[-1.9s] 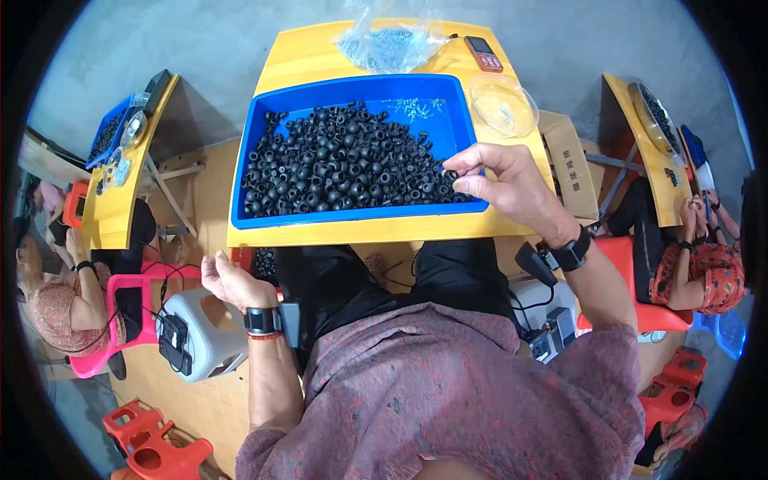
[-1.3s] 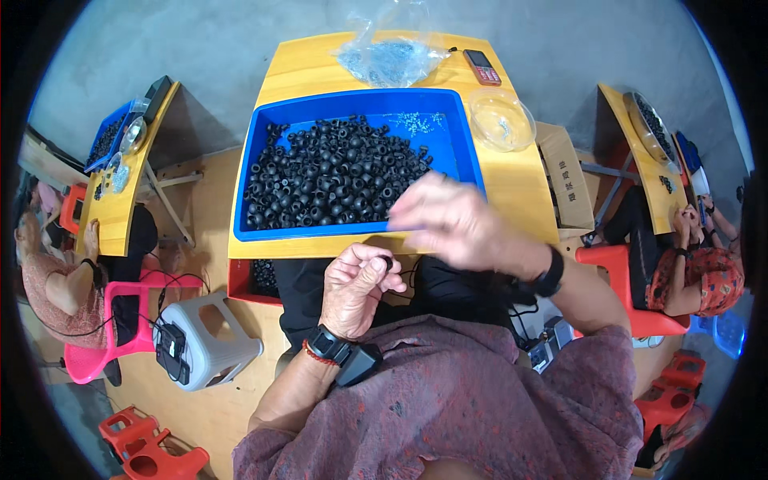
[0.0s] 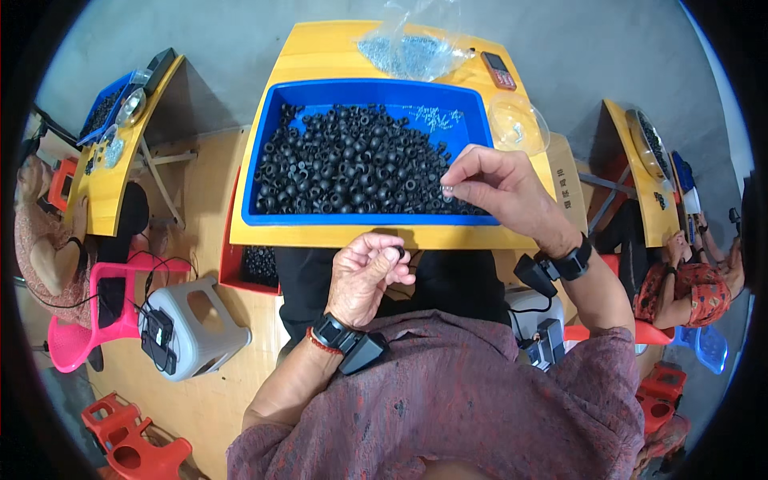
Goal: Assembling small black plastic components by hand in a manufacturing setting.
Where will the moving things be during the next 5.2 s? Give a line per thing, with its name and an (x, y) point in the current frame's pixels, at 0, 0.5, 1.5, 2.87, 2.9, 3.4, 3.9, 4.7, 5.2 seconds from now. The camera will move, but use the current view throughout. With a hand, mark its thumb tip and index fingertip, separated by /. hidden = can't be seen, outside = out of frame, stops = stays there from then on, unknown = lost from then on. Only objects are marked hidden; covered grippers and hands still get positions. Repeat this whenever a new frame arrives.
small metal spring: (448, 191) (411, 251) (404, 255) hidden hidden hidden hidden hidden hidden
small black plastic plug: hidden hidden hidden (438, 213) (436, 216) (403, 246) (411, 238) (407, 244) (405, 247)
right hand: (454, 191)/(451, 186) (423, 243)/(418, 234) (429, 220)/(429, 218) (440, 223)/(440, 214) (440, 225)/(440, 215) (412, 251)/(403, 241) (421, 240)/(412, 234) (416, 247)/(407, 236) (416, 249)/(405, 240)

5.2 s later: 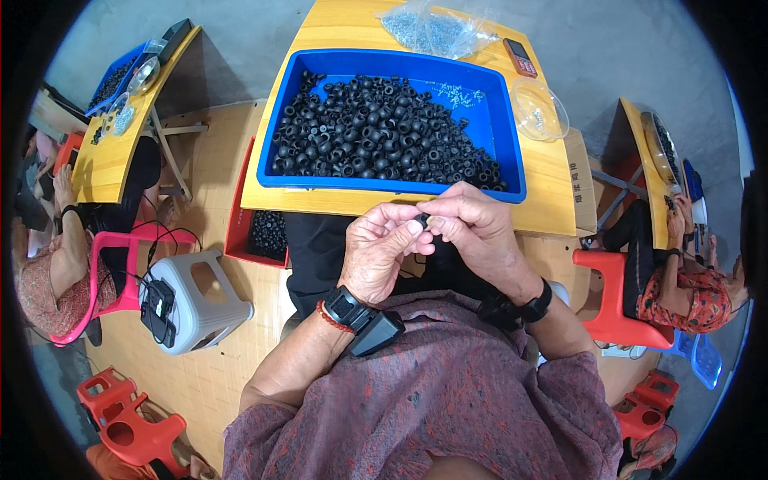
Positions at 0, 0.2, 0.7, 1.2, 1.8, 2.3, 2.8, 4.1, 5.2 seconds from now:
black plastic ball cap: (421, 222) (423, 223) (426, 232) (426, 232) (427, 237) (429, 239) (428, 235) stops
left hand: (413, 225)/(416, 211) (415, 226)/(417, 214) (418, 232)/(419, 225) (416, 230)/(423, 223) (419, 233)/(424, 230) (421, 235)/(425, 234) (416, 233)/(422, 233) (428, 239)/(429, 235) (419, 237)/(421, 235)
right hand: (435, 221)/(425, 210) (437, 222)/(427, 212) (447, 227)/(428, 216) (446, 236)/(427, 220) (425, 257)/(427, 228) (429, 257)/(433, 237) (423, 255)/(427, 219) (436, 253)/(433, 222) (421, 254)/(424, 228)

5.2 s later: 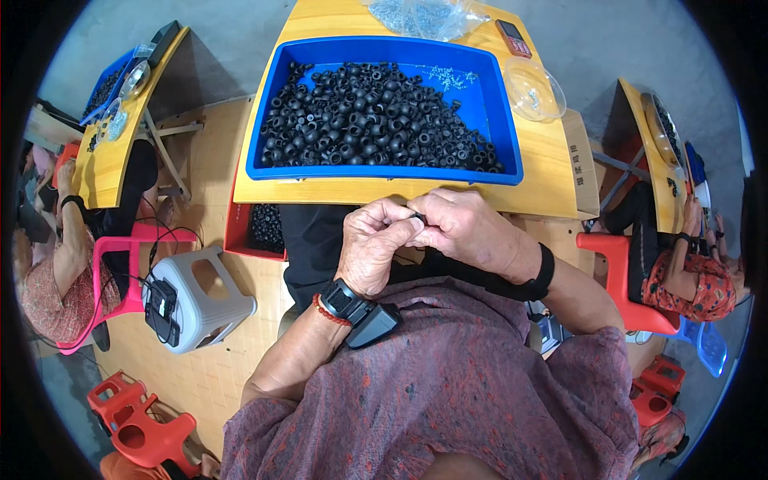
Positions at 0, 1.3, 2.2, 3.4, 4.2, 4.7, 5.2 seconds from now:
black plastic ball cap: (419, 220) (188, 215) hidden hidden hidden hidden hidden
black plastic ball cap: hidden hidden (461, 174) (404, 212) (404, 208) (410, 208) (413, 212)
left hand: (413, 223)/(415, 221) (188, 212)/(196, 215) (334, 179)/(334, 167) (403, 213)/(404, 203) (401, 210)/(400, 201) (408, 212)/(406, 202) (410, 214)/(409, 206)
right hand: (415, 240)/(418, 214) (490, 139)/(493, 134) (469, 184)/(483, 175) (482, 95)/(487, 99) (474, 80)/(477, 79) (431, 205)/(427, 198) (429, 214)/(423, 196)

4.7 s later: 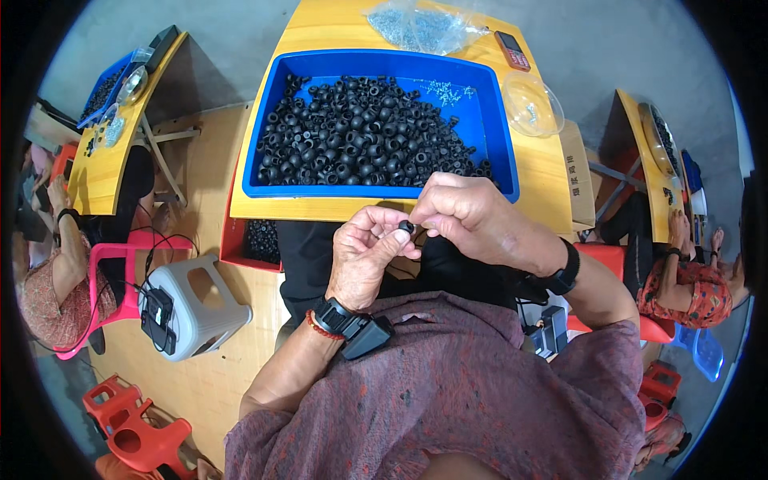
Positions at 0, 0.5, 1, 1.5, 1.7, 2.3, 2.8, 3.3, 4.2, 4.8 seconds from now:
small metal spring: (420, 226) (416, 229) (407, 229) (407, 229) (405, 228) (401, 222) hidden hidden hidden hidden
small black plastic plug: hidden hidden hidden hidden hidden (439, 208) (409, 227) (413, 220) hidden hidden
right hand: (427, 225)/(423, 218) (424, 233)/(418, 217) (422, 236)/(416, 233) (483, 141)/(481, 139) (488, 152)/(487, 151) (452, 210)/(454, 196) (424, 229)/(416, 221) (430, 216)/(417, 208) (425, 233)/(411, 231) (418, 242)/(406, 213)

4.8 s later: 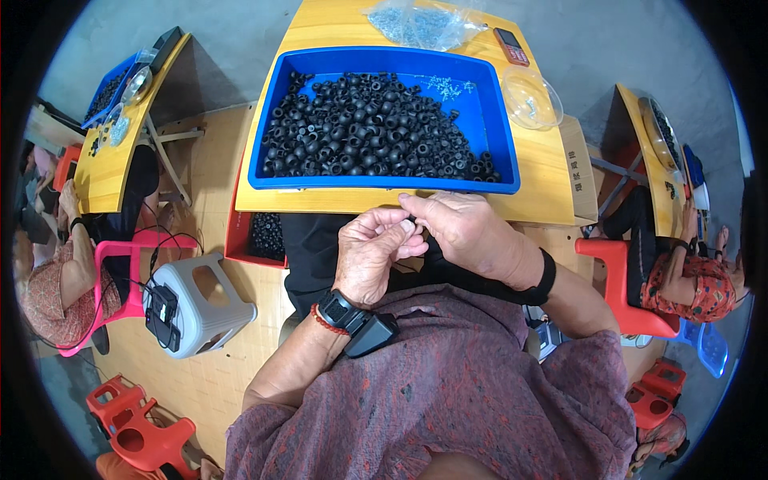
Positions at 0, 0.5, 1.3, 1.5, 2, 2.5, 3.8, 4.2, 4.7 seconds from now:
black plastic ball cap: (412, 221) (409, 221) (411, 221) (408, 221) (411, 223) (408, 222) hidden (206, 210) hidden
left hand: (405, 222)/(408, 217) (403, 225)/(404, 221) (404, 221)/(412, 221) (404, 225)/(408, 225) (408, 227)/(409, 225) (404, 224)/(406, 228) (280, 193)/(276, 194) (208, 209)/(204, 212) (206, 207)/(197, 211)
right hand: (421, 231)/(409, 202) (420, 235)/(413, 206) (411, 242)/(419, 214) (409, 243)/(414, 214) (415, 238)/(413, 213) (413, 239)/(414, 212) (447, 208)/(446, 184) (497, 154)/(488, 154) (495, 151)/(489, 140)

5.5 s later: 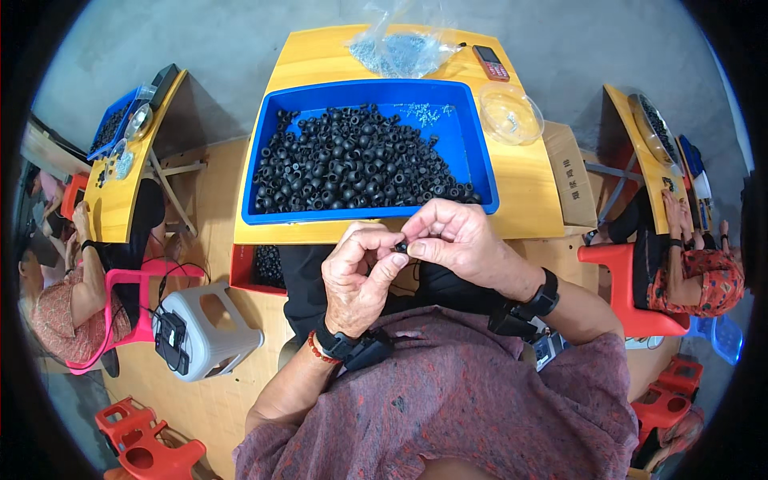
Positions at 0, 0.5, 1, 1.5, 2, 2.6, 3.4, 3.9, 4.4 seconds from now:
black plastic ball cap: (401, 247) (398, 253) (395, 254) (387, 241) (399, 247) (393, 242) (384, 236) (387, 239) (391, 241)
small metal spring: hidden hidden hidden (413, 172) (400, 241) (393, 238) (384, 234) (387, 237) hidden
small black plastic plug: hidden hidden hidden hidden hidden hidden hidden (440, 134) (394, 236)
left hand: (404, 257)/(398, 239) (401, 259)/(400, 245) (391, 255)/(396, 245) (386, 244)/(384, 231) (398, 252)/(396, 242) (385, 244)/(390, 239) (382, 238)/(385, 235) (384, 240)/(388, 233) (385, 245)/(388, 236)
right hand: (414, 241)/(409, 233) (453, 115)/(446, 111) (440, 119)/(442, 118) (423, 172)/(425, 174) (410, 236)/(413, 233) (402, 255)/(392, 244) (443, 133)/(438, 130) (451, 130)/(445, 129) (405, 231)/(399, 225)

